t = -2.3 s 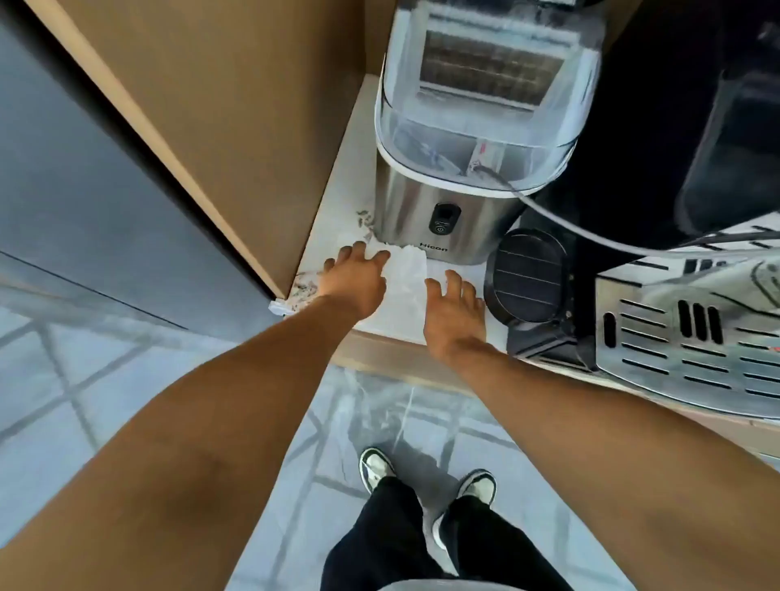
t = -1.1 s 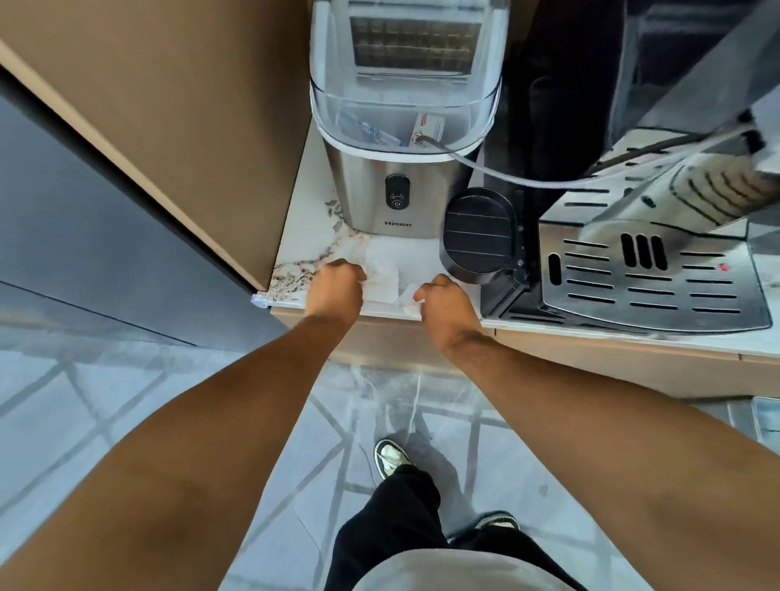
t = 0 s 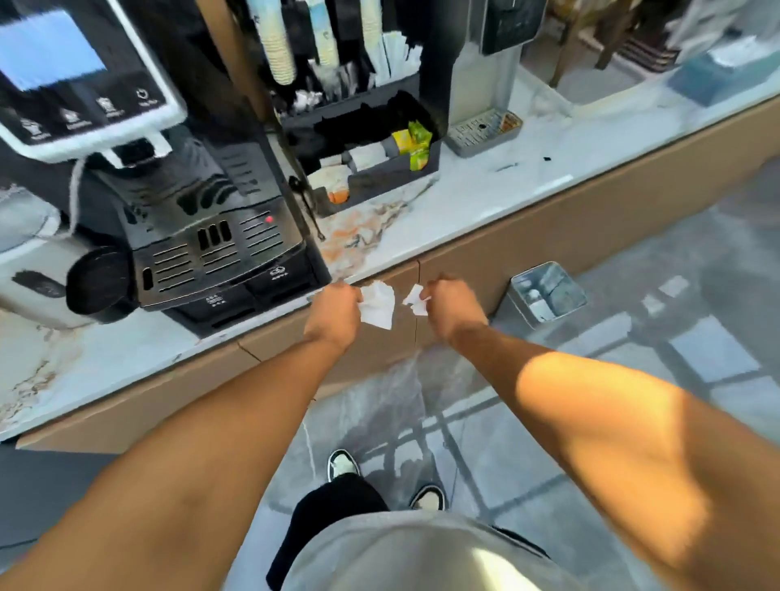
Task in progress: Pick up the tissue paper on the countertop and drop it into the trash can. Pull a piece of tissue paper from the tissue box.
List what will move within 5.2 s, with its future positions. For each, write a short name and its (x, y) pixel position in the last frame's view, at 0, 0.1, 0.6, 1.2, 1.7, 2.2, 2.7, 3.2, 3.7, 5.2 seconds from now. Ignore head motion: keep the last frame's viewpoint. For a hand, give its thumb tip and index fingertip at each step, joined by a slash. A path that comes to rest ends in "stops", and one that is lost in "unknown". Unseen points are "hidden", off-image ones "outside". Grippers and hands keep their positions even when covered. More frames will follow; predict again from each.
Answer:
larger crumpled white tissue: (378, 305) (412, 294) (526, 255) (569, 251) (559, 247) (558, 266) (546, 301) (537, 311) (530, 317) (530, 317)
small white tissue scrap: (416, 300) (451, 293) (561, 269) (596, 252) (589, 244) (584, 262) (570, 305) (555, 316) stops
left hand: (349, 302)/(364, 298) (381, 292)/(394, 287) (514, 240)/(518, 240) (552, 228)/(561, 232) (558, 222)/(559, 226) (580, 253)/(568, 249) (552, 286)/(550, 284) (545, 297)/(543, 298) (553, 288)/(539, 288) (617, 167)/(573, 163)
right hand: (446, 300)/(432, 293) (483, 296)/(465, 289) (605, 269)/(589, 259) (636, 230)/(619, 227) (633, 212)/(614, 216) (620, 232)/(612, 239) (593, 282)/(581, 280) (564, 288)/(559, 290) (561, 280)/(558, 278) (622, 164)/(612, 148)

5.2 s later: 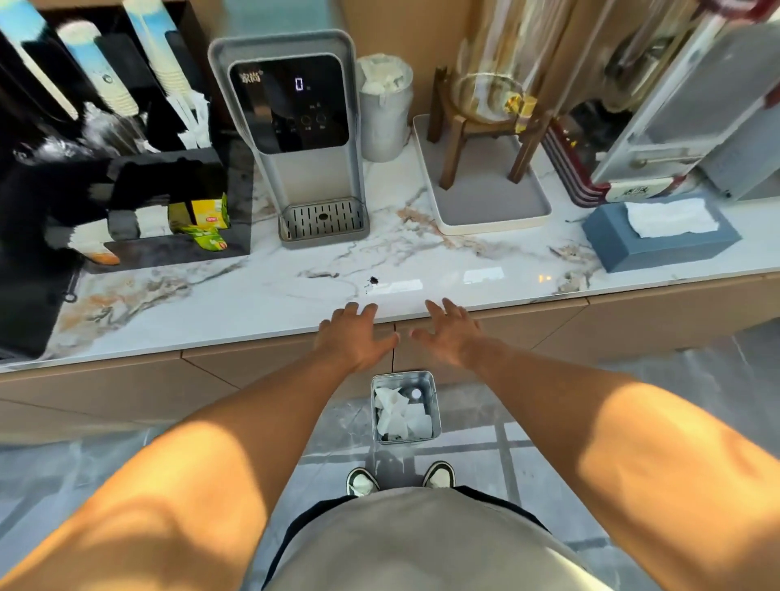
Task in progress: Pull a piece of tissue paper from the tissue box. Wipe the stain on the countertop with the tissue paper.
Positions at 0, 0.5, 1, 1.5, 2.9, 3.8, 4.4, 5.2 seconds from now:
flat folded white tissue: (670, 218) (670, 218) (670, 218) (667, 214) (579, 219) (363, 250) (367, 261) (350, 274)
left hand: (399, 333)/(373, 303) (470, 283)/(450, 250) (585, 230)/(570, 206) (656, 219)/(642, 215) (545, 214)/(548, 214) (313, 262)/(325, 261) (333, 267)/(334, 269) (311, 271)/(306, 256)
right hand: (413, 328)/(433, 297) (497, 286)/(523, 263) (618, 236)/(637, 218) (700, 217)/(696, 203) (624, 212)/(613, 208) (395, 246)/(390, 244) (397, 254)/(394, 254) (367, 266)/(364, 258)

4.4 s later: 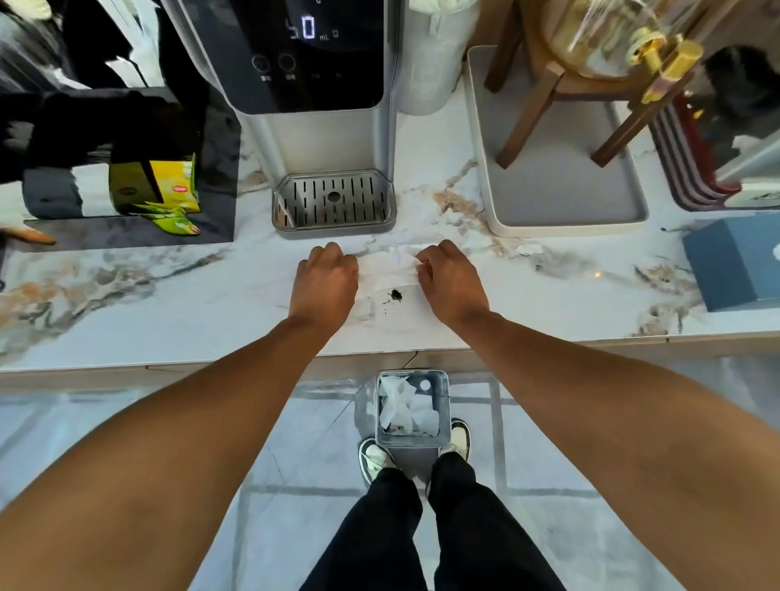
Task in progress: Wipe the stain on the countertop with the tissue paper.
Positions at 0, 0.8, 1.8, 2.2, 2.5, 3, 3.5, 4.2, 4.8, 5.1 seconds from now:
flat folded white tissue: (388, 267) (363, 284) (381, 270) (407, 334) (400, 311) (348, 269) (399, 332) (379, 367) (423, 264) (409, 354)
left hand: (343, 275)/(343, 274) (313, 278)/(307, 254) (317, 281)/(311, 254) stops
right hand: (429, 265)/(426, 262) (388, 279)/(384, 265) (410, 274)/(397, 271) (442, 344)/(427, 339) (435, 308)/(421, 303) (380, 269)/(366, 267) (428, 320)/(414, 320) (412, 352)/(398, 356) (450, 286)/(433, 275) (441, 343)/(424, 340)

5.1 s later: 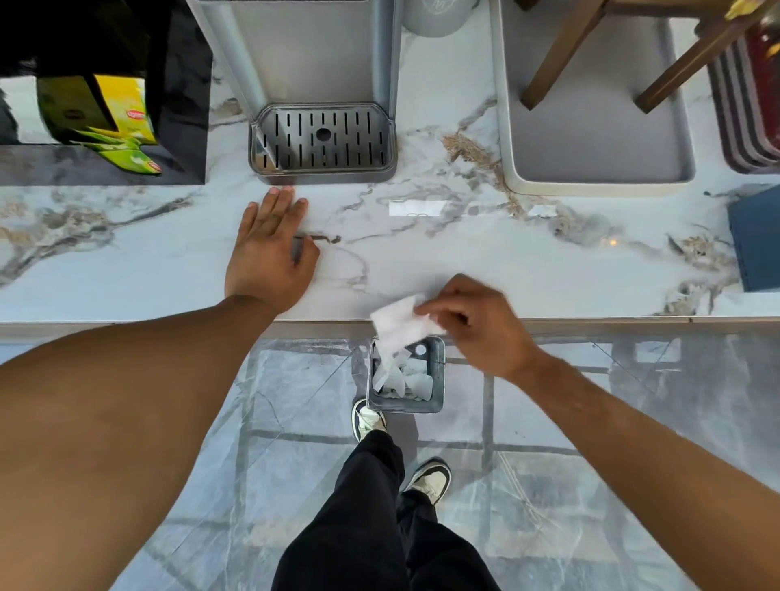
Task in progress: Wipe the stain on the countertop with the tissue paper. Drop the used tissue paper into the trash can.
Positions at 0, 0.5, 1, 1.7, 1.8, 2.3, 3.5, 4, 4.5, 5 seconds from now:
flat folded white tissue: (403, 323) (400, 178) (379, 243) (377, 323) (394, 294) (389, 267) (421, 267) (426, 285) (423, 369) (412, 386)
left hand: (305, 239)/(297, 200) (305, 236)/(296, 198) (305, 237)/(296, 199) (306, 237)/(296, 199) (305, 237)/(296, 199) (305, 237)/(296, 204) (365, 270)/(362, 271) (366, 287)/(362, 283) (365, 382)/(361, 379) (368, 391)/(361, 379)
right hand: (441, 313)/(421, 309) (414, 197)/(396, 192) (411, 231)/(394, 229) (416, 307)/(399, 305) (432, 290)/(415, 286) (422, 264)/(415, 245) (474, 259)/(475, 262) (483, 278)/(483, 282) (487, 366)/(478, 359) (458, 385)/(455, 378)

